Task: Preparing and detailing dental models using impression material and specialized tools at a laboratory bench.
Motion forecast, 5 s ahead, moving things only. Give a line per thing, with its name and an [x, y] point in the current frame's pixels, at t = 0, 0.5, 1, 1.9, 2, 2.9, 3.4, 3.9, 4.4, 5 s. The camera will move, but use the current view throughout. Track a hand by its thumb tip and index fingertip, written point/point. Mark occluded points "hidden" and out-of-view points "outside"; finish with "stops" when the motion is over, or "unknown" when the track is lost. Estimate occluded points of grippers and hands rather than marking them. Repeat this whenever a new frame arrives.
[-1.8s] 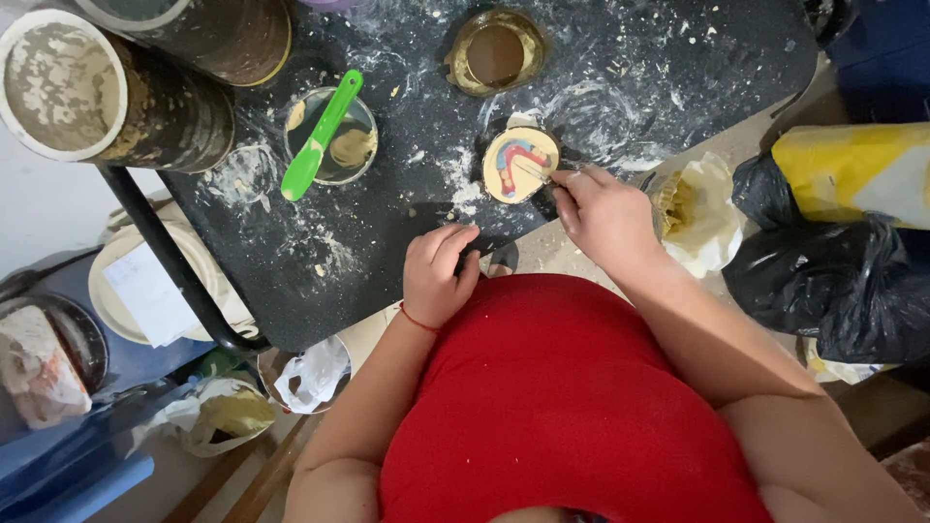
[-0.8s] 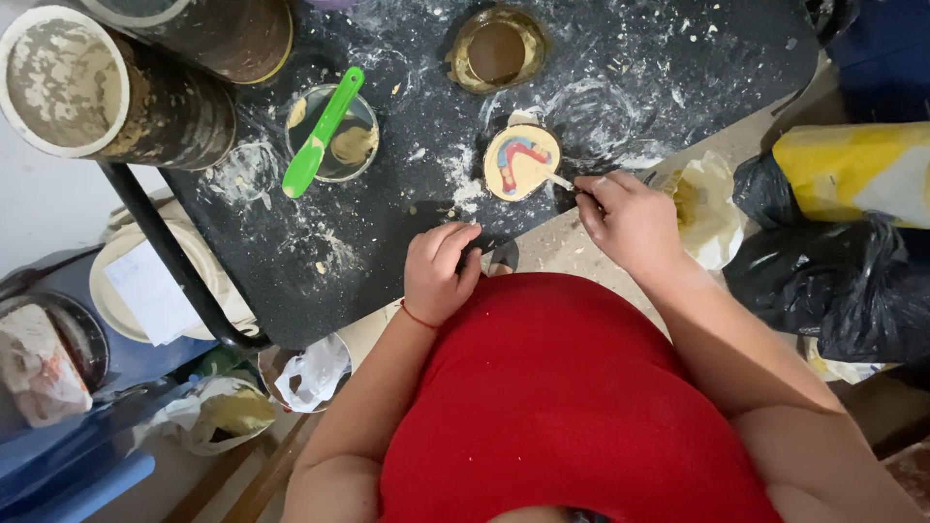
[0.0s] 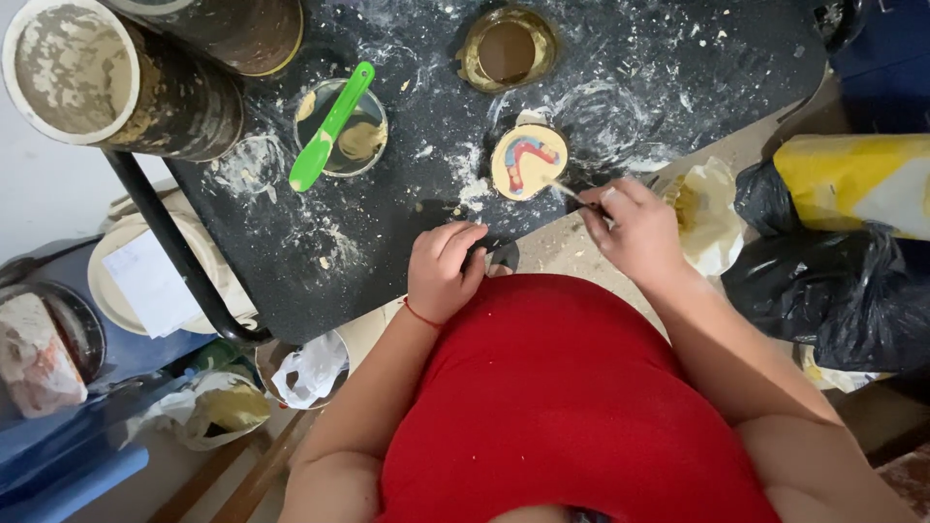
small metal plaster knife with dark handle: [584, 202] [578, 209] [588, 129] [600, 167] [597, 140] [385, 131] [505, 132] [575, 195] [561, 188] [570, 190]
left hand: [482, 246]/[487, 226] [480, 243]/[483, 226] [511, 242]/[469, 170] [478, 194]/[466, 114] [466, 209]/[456, 138] [375, 167]/[289, 94] [413, 191]/[370, 139] [495, 245]/[500, 225] [494, 244]/[500, 230] [493, 245]/[499, 233]
right hand: [581, 208]/[592, 205] [587, 221]/[585, 214] [583, 121]/[573, 121] [597, 173]/[592, 165] [597, 154]/[597, 138] [426, 119]/[416, 133] [509, 137]/[507, 125] [571, 197]/[572, 192] [565, 185]/[564, 187] [574, 189]/[573, 191]

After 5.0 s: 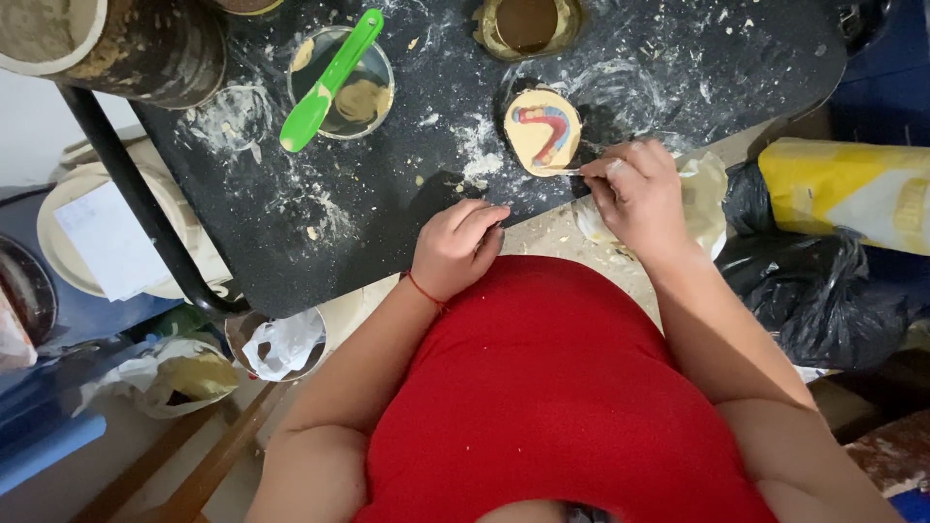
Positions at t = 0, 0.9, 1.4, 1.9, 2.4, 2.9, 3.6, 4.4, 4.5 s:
small metal plaster knife with dark handle: [584, 171] [603, 170] [623, 155] [620, 124] [394, 95] [550, 65] [579, 129] [576, 129] [571, 123]
left hand: [498, 224]/[506, 212] [495, 225]/[507, 214] [496, 223]/[505, 216] [491, 223]/[504, 211] [387, 88]/outside [427, 125]/[348, 34] [483, 234]/[488, 216] stops
right hand: [588, 171]/[588, 172] [601, 172]/[601, 168] [621, 161]/[623, 156] [624, 125]/[618, 119] [436, 104]/[414, 98] [551, 87]/[541, 51] [564, 139]/[559, 149] [566, 129]/[566, 128] [590, 110]/[561, 113]

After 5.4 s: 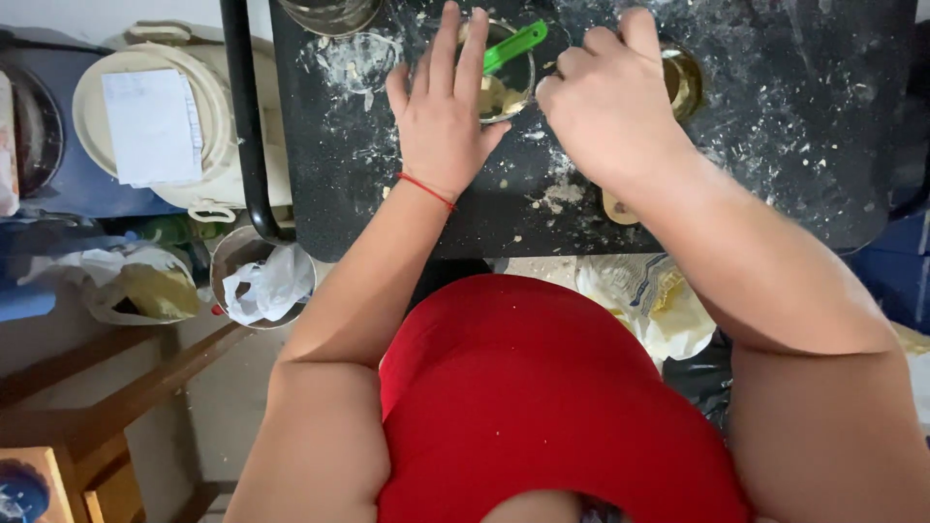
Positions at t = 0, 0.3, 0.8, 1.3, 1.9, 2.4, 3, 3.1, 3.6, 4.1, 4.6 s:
small metal plaster knife with dark handle: [539, 96] [624, 122] [674, 199] [674, 196] [674, 197] [672, 196] [670, 197] [671, 196] [682, 167] [547, 84] [532, 112]
left hand: [498, 126]/[477, 21] [535, 159]/[515, 86] [549, 254]/[562, 238] [545, 250]/[561, 238] [546, 251]/[562, 238] [544, 251]/[560, 238] [546, 254]/[561, 240] [546, 251]/[561, 241] [543, 251]/[560, 239] [498, 138]/[482, 19] [500, 138]/[480, 15]
right hand: [585, 89]/[579, 108] [634, 127]/[626, 110] [674, 204]/[670, 199] [666, 200]/[671, 194] [674, 200]/[670, 196] [675, 195]/[670, 193] [667, 192]/[664, 194] [666, 192]/[664, 194] [691, 161]/[686, 163] [588, 94]/[585, 101] [565, 127]/[564, 124]

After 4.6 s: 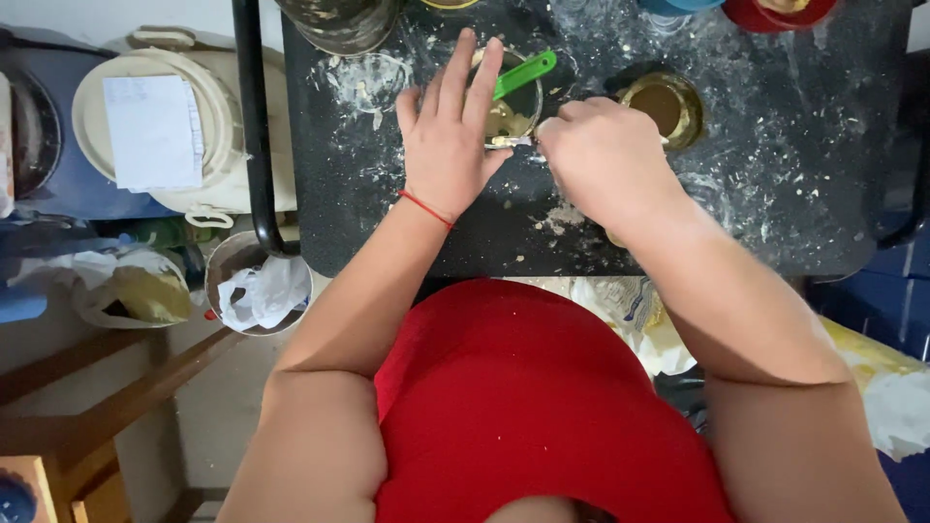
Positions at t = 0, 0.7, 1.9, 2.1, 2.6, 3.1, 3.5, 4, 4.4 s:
small metal plaster knife with dark handle: [539, 139] [687, 190] [545, 134] [562, 140] [670, 161] [657, 163] [657, 163] [659, 167] [668, 166]
left hand: [505, 161]/[492, 46] [547, 265]/[561, 248] [527, 147]/[509, 40] [516, 135]/[510, 40] [553, 270]/[572, 249] stops
right hand: [571, 154]/[570, 152] [684, 194]/[681, 179] [562, 150]/[550, 135] [586, 157]/[564, 142] [682, 163]/[668, 156] [666, 158]/[652, 161] [672, 159]/[654, 160] [669, 161]/[655, 165] [682, 162]/[668, 161]

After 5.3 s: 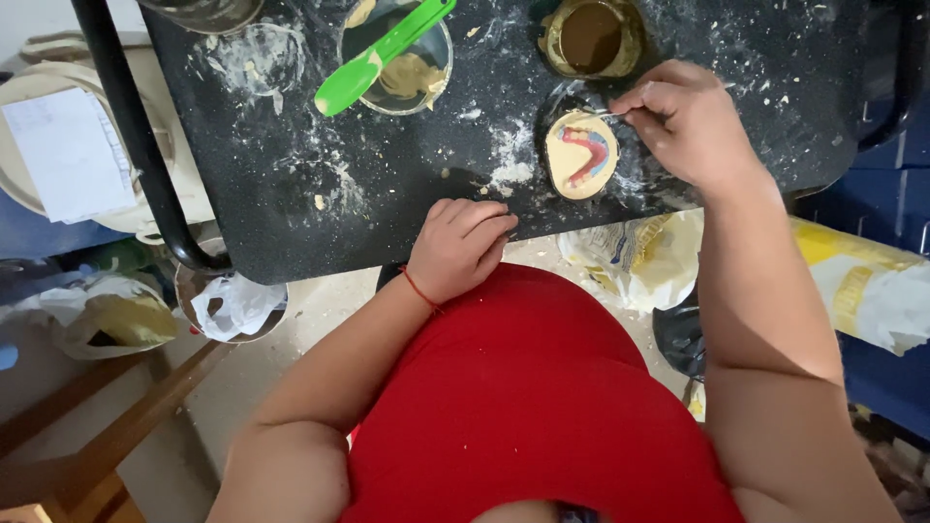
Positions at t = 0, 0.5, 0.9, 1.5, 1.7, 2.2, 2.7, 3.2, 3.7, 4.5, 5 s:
small metal plaster knife with dark handle: [619, 112] [612, 116] [606, 120] [678, 93] [660, 121] [667, 188] [682, 164] [672, 182] [649, 211] [456, 92] [734, 126]
dental model with pink and blue arch in round plaster base: [581, 154] [581, 154] [581, 154] [581, 154] [581, 154] [601, 155] [610, 155] stops
left hand: [501, 231]/[513, 220] [504, 231]/[511, 225] [503, 233]/[512, 225] [515, 228]/[522, 213] [545, 201]/[519, 132] [596, 218]/[595, 72] [589, 226]/[601, 93] [554, 242]/[545, 157] [540, 243]/[533, 173] [433, 78]/outside [510, 150]/[473, 56]
right hand: [631, 109]/[615, 106] [623, 112]/[604, 114] [610, 109]/[596, 115] [685, 96]/[675, 107] [666, 114]/[644, 120] [674, 184]/[652, 192] [686, 169]/[679, 156] [680, 185]/[670, 184] [651, 218]/[644, 211] [494, 119]/[487, 110] [746, 126]/[721, 144]

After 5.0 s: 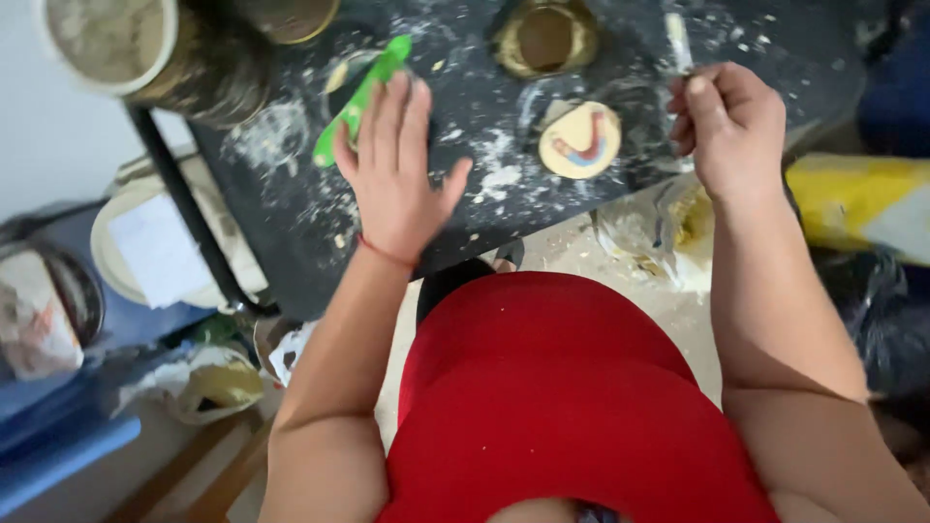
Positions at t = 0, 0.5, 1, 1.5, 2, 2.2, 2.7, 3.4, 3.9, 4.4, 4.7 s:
small metal plaster knife with dark handle: [687, 80] [657, 155] [646, 97] [645, 154] [624, 193] [605, 206] [427, 133] [440, 140] [711, 113] [729, 65] [752, 62]
dental model with pink and blue arch in round plaster base: [580, 139] [580, 138] [579, 137] [575, 136] [575, 136] [575, 136] [575, 136] [575, 136] [575, 136] [582, 131] [588, 120]
left hand: [474, 155]/[419, 86] [530, 188]/[537, 112] [549, 233]/[552, 156] [533, 242]/[540, 176] [516, 251]/[528, 191] [493, 257]/[511, 204] [425, 157]/[360, 43] [403, 138]/[357, 49] [492, 206]/[464, 135] [627, 156]/[547, 82] [618, 143]/[585, 60]
right hand: [697, 77]/[681, 100] [665, 139]/[644, 151] [651, 104]/[642, 108] [646, 161]/[640, 150] [621, 201]/[616, 191] [608, 211]/[603, 199] [437, 142]/[423, 124] [450, 137]/[441, 137] [700, 128]/[711, 110] [748, 79]/[734, 53] [771, 74]/[777, 31]

